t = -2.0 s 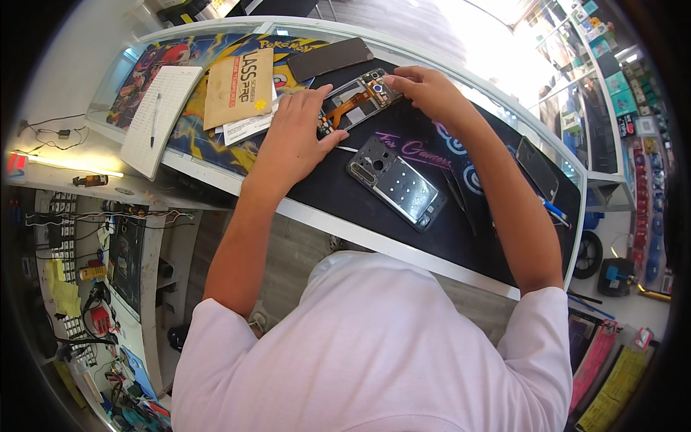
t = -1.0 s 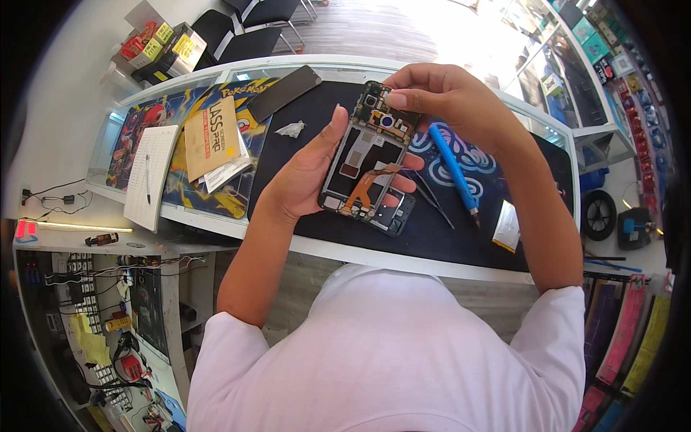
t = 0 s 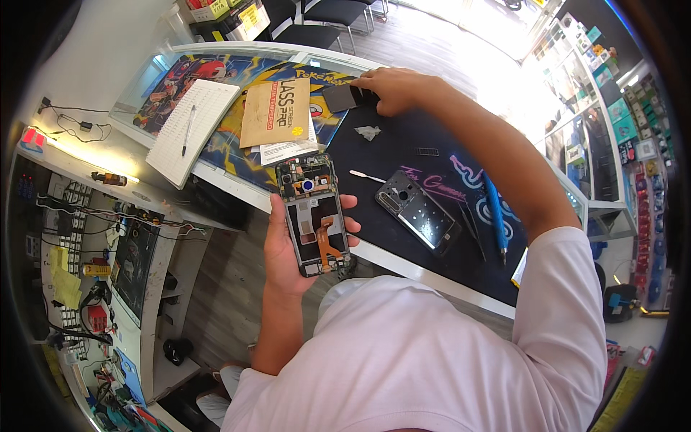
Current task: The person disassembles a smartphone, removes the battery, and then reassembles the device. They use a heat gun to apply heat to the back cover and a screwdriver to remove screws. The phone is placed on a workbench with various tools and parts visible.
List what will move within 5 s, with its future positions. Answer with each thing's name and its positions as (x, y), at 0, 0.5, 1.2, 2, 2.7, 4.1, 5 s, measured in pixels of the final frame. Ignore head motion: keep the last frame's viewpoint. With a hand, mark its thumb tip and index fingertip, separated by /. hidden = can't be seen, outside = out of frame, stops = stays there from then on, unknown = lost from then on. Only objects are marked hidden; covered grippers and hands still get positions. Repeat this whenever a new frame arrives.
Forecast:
opened smartphone body: (313, 214) (315, 193) (357, 185) (468, 238) (469, 233) (425, 193) (427, 189)
phone display panel: (352, 96) (377, 90) (453, 165) (554, 215) (569, 245) (573, 246) (566, 242)
left hand: (267, 194)/(330, 179) (272, 171)/(333, 161) (312, 150)/(384, 144) (442, 184)/(497, 201) (453, 183)/(501, 214) (406, 154)/(452, 167) (409, 149)/(455, 166)
right hand: (382, 103)/(356, 83) (391, 82)/(390, 78) (474, 153)/(460, 144) (572, 240)/(562, 201) (596, 254)/(571, 205) (564, 248)/(562, 211) (592, 246)/(557, 202)

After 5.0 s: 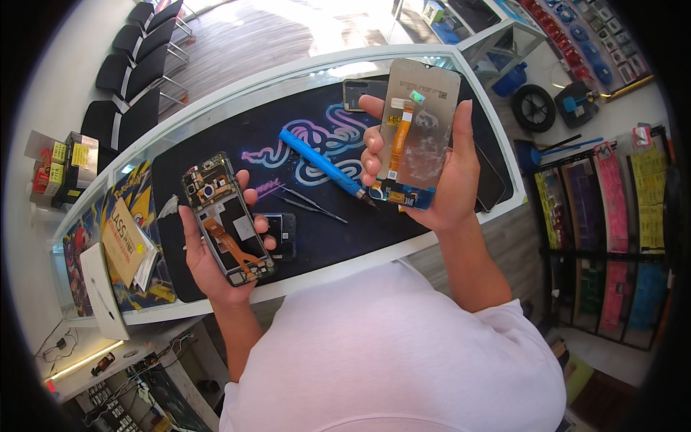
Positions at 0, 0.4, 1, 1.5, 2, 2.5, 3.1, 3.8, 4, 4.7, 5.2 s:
opened smartphone body: (227, 219) (221, 226) (193, 246) (176, 273) (199, 239) (272, 208) (249, 219) (247, 225) (247, 225) (253, 228) (243, 241)
phone display panel: (417, 134) (361, 138) (288, 112) (192, 158) (186, 163) stops
silver phone battery with yellow edges: (404, 198) (404, 198) (404, 198) (404, 198) (404, 198) (404, 198) (414, 183) (410, 195) (436, 195) (390, 214) (390, 214)
left hand: (182, 209)/(237, 172) (174, 219)/(230, 177) (148, 249)/(190, 196) (140, 280)/(166, 229) (152, 240)/(202, 190) (213, 187)/(292, 158) (193, 214)/(258, 169) (198, 216)/(253, 176) (194, 216)/(257, 177) (200, 220)/(265, 181) (192, 239)/(246, 195)
right hand: (468, 103)/(369, 99) (384, 131)/(367, 119) (296, 97)/(289, 89) (185, 149)/(177, 145) (348, 144)/(340, 134) (430, 190)/(435, 177) (411, 201)/(432, 154) (431, 202)/(423, 194) (445, 200)/(451, 180) (352, 163)/(352, 110) (390, 118)/(380, 99)

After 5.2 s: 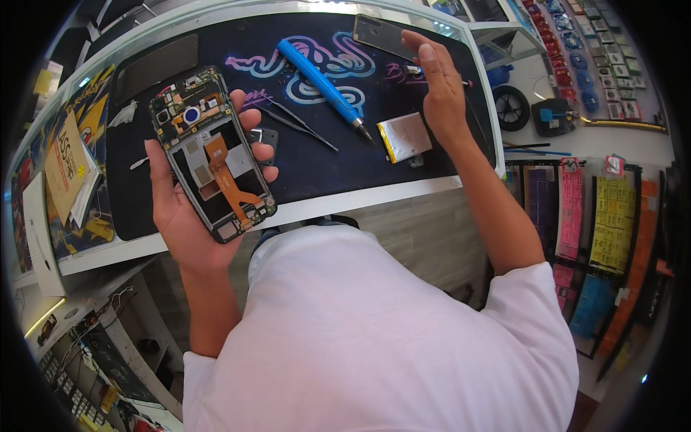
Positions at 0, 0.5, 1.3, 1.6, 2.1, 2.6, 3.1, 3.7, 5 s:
opened smartphone body: (212, 153) (217, 145) (236, 134) (277, 153) (288, 158) (284, 145) (267, 154) (283, 170) (252, 133)
silver phone battery with yellow edges: (405, 137) (409, 141) (413, 143) (396, 135) (378, 118) (375, 116) (384, 121) (388, 128) (414, 24)
left hand: (147, 146)/(230, 96) (146, 130)/(238, 80) (160, 113)/(271, 66) (197, 122)/(311, 95) (208, 125)/(314, 91) (204, 114)/(307, 80) (189, 119)/(304, 87) (201, 135)/(309, 106) (136, 133)/(286, 71)
right hand: (410, 56)/(398, 38) (410, 161)/(404, 111) (459, 89)/(388, 86) (431, 75)/(351, 74) (405, 67)/(333, 58) (394, 73)/(354, 80) (416, 78)/(354, 54) (459, 94)/(378, 49) (453, 80)/(431, 51)

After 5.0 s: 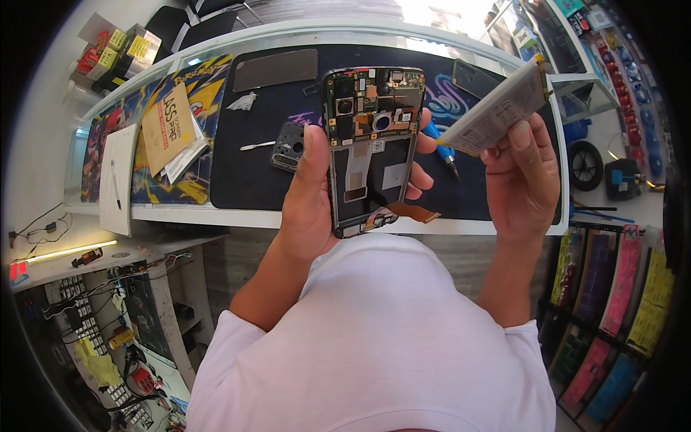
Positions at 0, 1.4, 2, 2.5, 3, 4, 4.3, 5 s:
opened smartphone body: (373, 149) (386, 137) (387, 139) (372, 136) (358, 136) (362, 128) (356, 121) (362, 115)
silver phone battery with yellow edges: (496, 108) (392, 172) (388, 174) (375, 168) (366, 161) (372, 157) (368, 148) (374, 141)
left hand: (281, 122)/(402, 106) (307, 106)/(408, 88) (305, 111)/(412, 90) (384, 153)/(405, 90) (383, 151)/(402, 77) (389, 141)/(394, 88) (380, 125)/(387, 75) (353, 101)/(394, 75)
right hand: (525, 136)/(511, 109) (427, 174)/(426, 155) (421, 173)/(421, 159) (413, 163)/(422, 153) (407, 156)/(418, 145) (416, 161)/(422, 144) (410, 166)/(415, 147) (413, 170)/(463, 95)

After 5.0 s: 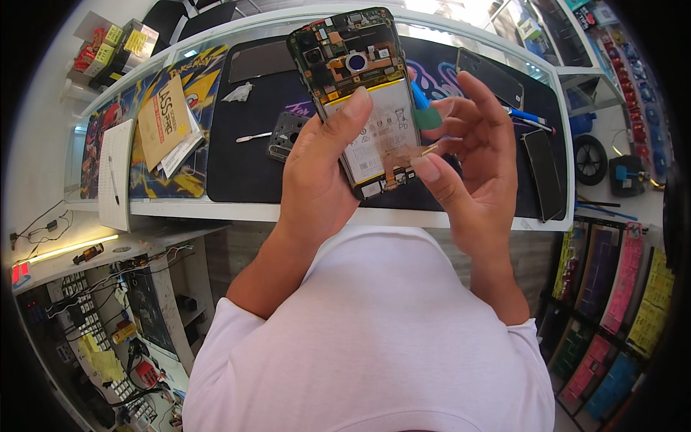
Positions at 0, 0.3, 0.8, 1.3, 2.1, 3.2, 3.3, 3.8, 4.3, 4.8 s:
opened smartphone body: (360, 104) (362, 107) (370, 109) (379, 122) (384, 131) (373, 130) (373, 133) (367, 118) (381, 120) (404, 123)
silver phone battery with yellow edges: (373, 132) (374, 132) (381, 140) (385, 159) (391, 167) (385, 172) (384, 172) (376, 149) (383, 155) (399, 156)
left hand: (348, 89)/(394, 62) (338, 84)/(391, 56) (359, 98)/(403, 74) (382, 131)/(414, 103) (398, 151)/(416, 110) (381, 140)/(412, 102) (375, 138)/(409, 99) (334, 88)/(404, 68) (399, 137)/(410, 107) (426, 144)/(428, 114)
right hand: (414, 163)/(468, 84) (411, 184)/(416, 148) (412, 151)/(408, 105) (437, 124)/(444, 95) (434, 125)/(441, 101) (450, 132)/(432, 98) (457, 135)/(438, 100) (414, 181)/(400, 129) (427, 159)/(415, 107) (450, 167)/(439, 117)

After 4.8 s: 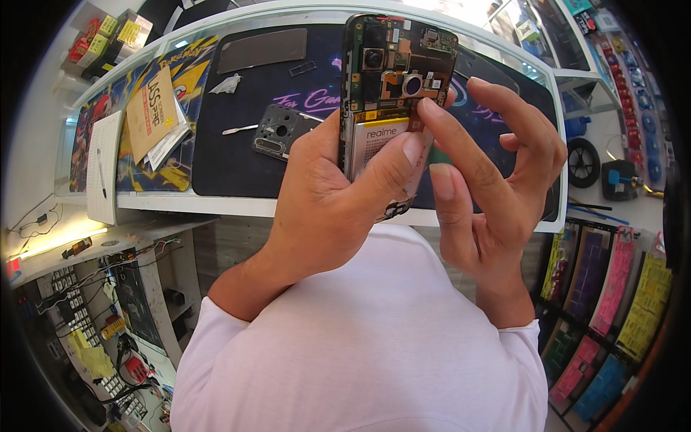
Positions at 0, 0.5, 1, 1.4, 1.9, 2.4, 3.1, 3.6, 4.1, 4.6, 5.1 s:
opened smartphone body: (393, 117) (391, 115) (387, 108) (388, 108) (384, 102) (402, 107) (412, 106) (409, 106) (378, 106) (356, 111) (341, 100)
silver phone battery with yellow edges: (387, 151) (385, 152) (380, 146) (383, 140) (382, 135) (393, 151) (397, 147) (397, 140) (377, 140) (360, 135) (355, 130)
left hand: (415, 140)/(418, 109) (414, 141)/(419, 109) (412, 129)/(416, 100) (410, 126)/(415, 101) (407, 125)/(411, 97) (421, 138)/(429, 102) (424, 138)/(432, 112) (417, 130)/(422, 103) (402, 123)/(406, 91) (358, 93)/(384, 61) (333, 87)/(373, 46)
right hand: (440, 164)/(430, 112) (434, 161)/(424, 107) (426, 157)/(416, 102) (437, 147)/(416, 94) (434, 146)/(414, 93) (434, 168)/(427, 108) (445, 166)/(438, 109) (441, 154)/(425, 96) (421, 146)/(407, 92) (445, 162)/(447, 116) (400, 153)/(419, 107)

